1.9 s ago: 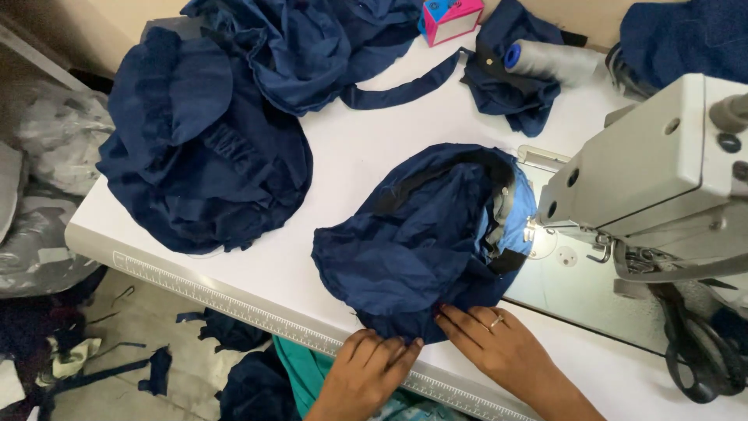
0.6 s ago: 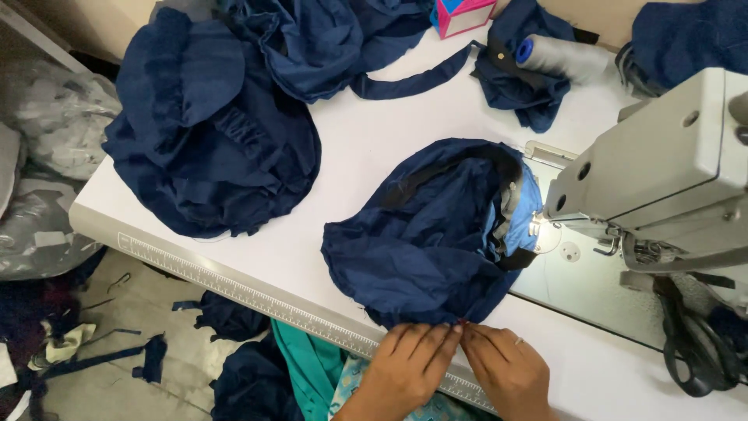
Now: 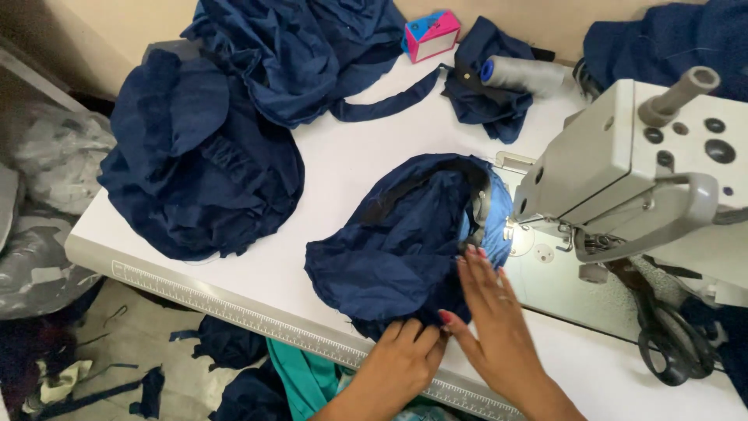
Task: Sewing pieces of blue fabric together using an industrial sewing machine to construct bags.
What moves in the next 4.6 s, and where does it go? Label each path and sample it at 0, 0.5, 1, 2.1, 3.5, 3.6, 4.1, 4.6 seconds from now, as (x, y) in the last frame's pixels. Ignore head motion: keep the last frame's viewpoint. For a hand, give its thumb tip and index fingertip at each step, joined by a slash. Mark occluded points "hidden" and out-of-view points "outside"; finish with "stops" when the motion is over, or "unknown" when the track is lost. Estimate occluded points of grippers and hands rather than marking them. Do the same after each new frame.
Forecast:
right hand: (443, 313)/(464, 260) (458, 334)/(461, 281) (474, 305)/(480, 263) (494, 327)/(479, 301) (500, 310)/(477, 283) (513, 297)/(489, 270) (509, 296)/(494, 276) (518, 289)/(497, 268)

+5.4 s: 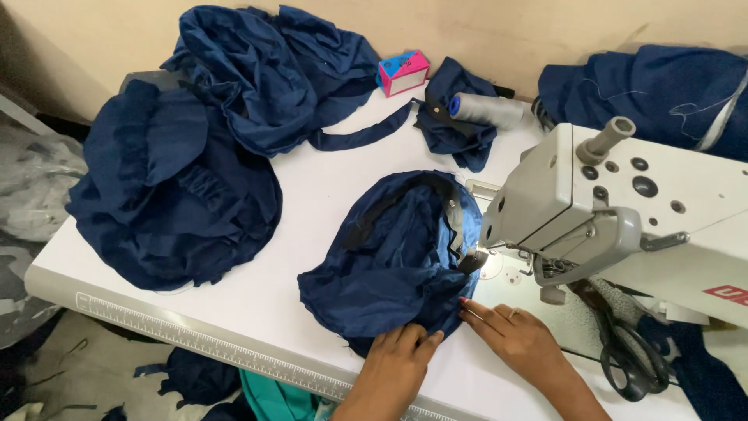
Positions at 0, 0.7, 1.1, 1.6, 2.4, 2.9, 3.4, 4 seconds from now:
navy blue fabric piece with black strap: (399, 260) (401, 256) (400, 252) (398, 251) (393, 248) (397, 242) (402, 239) (405, 236)
left hand: (421, 361)/(438, 334) (426, 349)/(444, 321) (457, 325)/(464, 301) (469, 282)/(467, 271) (465, 294)/(473, 277) (461, 276)/(468, 255) (453, 295)/(452, 280) (451, 293)/(449, 276)
right hand: (488, 326)/(468, 311) (477, 314)/(466, 295) (482, 316)/(475, 295) (486, 312)/(473, 295) (481, 310)/(473, 296) (485, 301)/(474, 282) (484, 309)/(468, 286) (490, 307)/(473, 287)

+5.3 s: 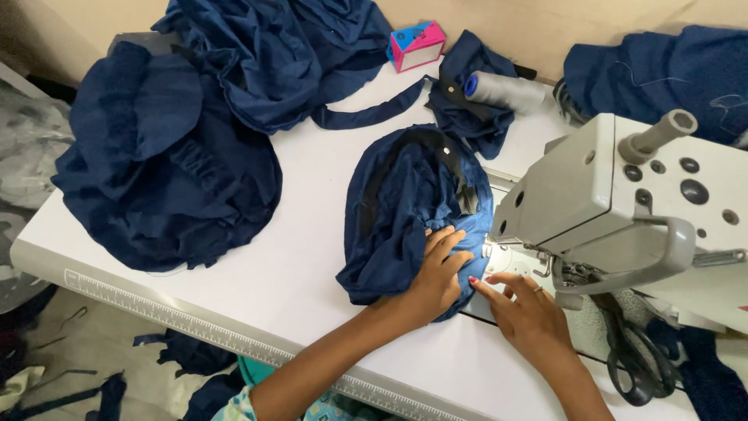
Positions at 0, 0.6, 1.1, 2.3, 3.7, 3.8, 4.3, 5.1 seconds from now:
left hand: (455, 277)/(470, 254) (440, 306)/(451, 290) (439, 304)/(448, 297) (455, 296)/(457, 289) (466, 281)/(467, 275) (466, 283)/(469, 276) (467, 285)/(471, 279) (477, 270)/(480, 264)
right hand: (493, 302)/(474, 285) (487, 313)/(469, 298) (487, 317)/(468, 298) (487, 312)/(475, 290) (485, 315)/(476, 292) (483, 315)/(474, 297) (483, 319)/(477, 299) (491, 309)/(488, 283)

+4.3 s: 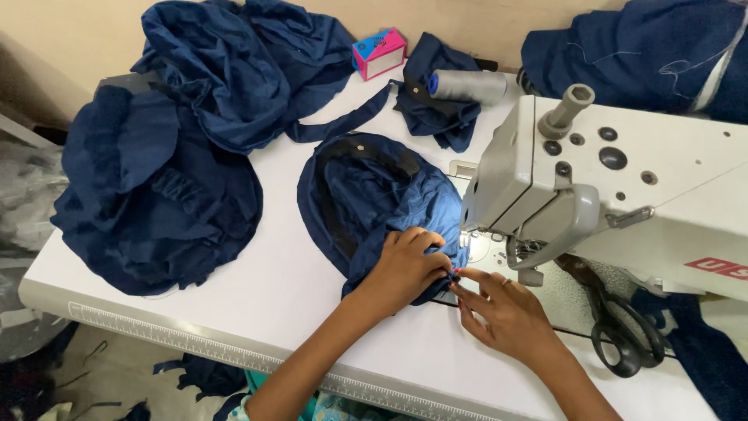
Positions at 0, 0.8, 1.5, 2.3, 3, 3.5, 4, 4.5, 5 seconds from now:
navy blue fabric piece with black strap: (381, 218) (378, 216) (376, 219) (371, 222) (377, 225) (381, 232) (372, 255) (367, 259) (363, 258)
left hand: (443, 276)/(446, 270) (452, 261)/(453, 254) (453, 262)/(457, 251) (453, 259)/(455, 241) (460, 259)/(461, 242) (436, 271)/(435, 244) (277, 281)/(275, 262) (376, 347)/(355, 287) (387, 276)/(386, 263)
right hand: (463, 308)/(455, 288) (471, 297)/(466, 272) (476, 291)/(475, 260) (475, 286)/(470, 252) (481, 288)/(480, 258) (481, 290)/(481, 259) (482, 289)/(478, 260) (482, 288)/(482, 260) (422, 342)/(439, 302)

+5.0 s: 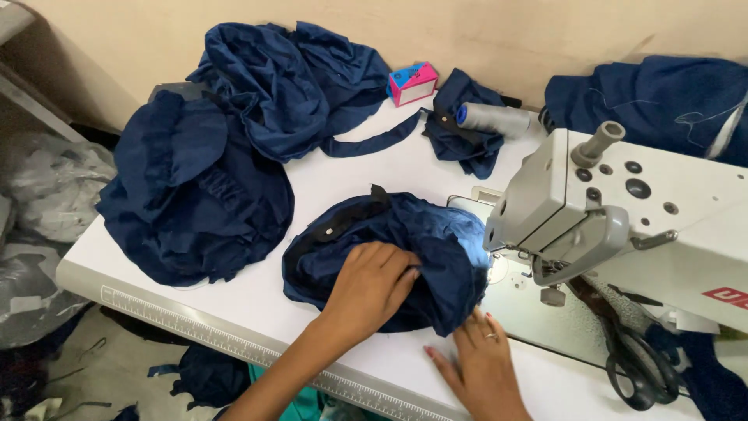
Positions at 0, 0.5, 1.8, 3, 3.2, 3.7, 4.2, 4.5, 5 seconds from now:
navy blue fabric piece with black strap: (388, 261) (386, 248) (378, 242) (381, 246) (381, 250) (389, 255) stops
left hand: (414, 275)/(414, 263) (370, 185)/(366, 176) (466, 287)/(465, 285) (463, 292)/(459, 289) (468, 289)/(465, 285) (471, 287)/(471, 279) (462, 299)/(458, 297) (465, 296)/(462, 294) (453, 290)/(461, 276)
right hand: (433, 351)/(452, 314) (404, 361)/(435, 305) (385, 356)/(405, 315) (400, 346)/(425, 313) (403, 347)/(427, 314) (401, 354)/(422, 313) (399, 348)/(419, 317) (401, 347)/(422, 318) (402, 338)/(445, 301)

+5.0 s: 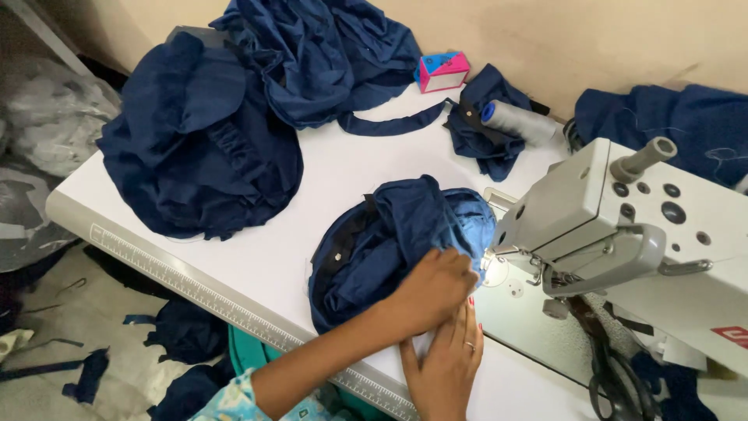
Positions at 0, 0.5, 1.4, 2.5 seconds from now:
navy blue fabric piece with black strap: (400, 253) (414, 242) (414, 241) (396, 238)
left hand: (461, 294)/(470, 280) (342, 235)/(347, 210) (350, 270)/(351, 264) (382, 283)/(383, 269)
right hand: (404, 335)/(452, 303) (403, 339)/(420, 309) (574, 395)/(571, 372) (622, 377)/(614, 346)

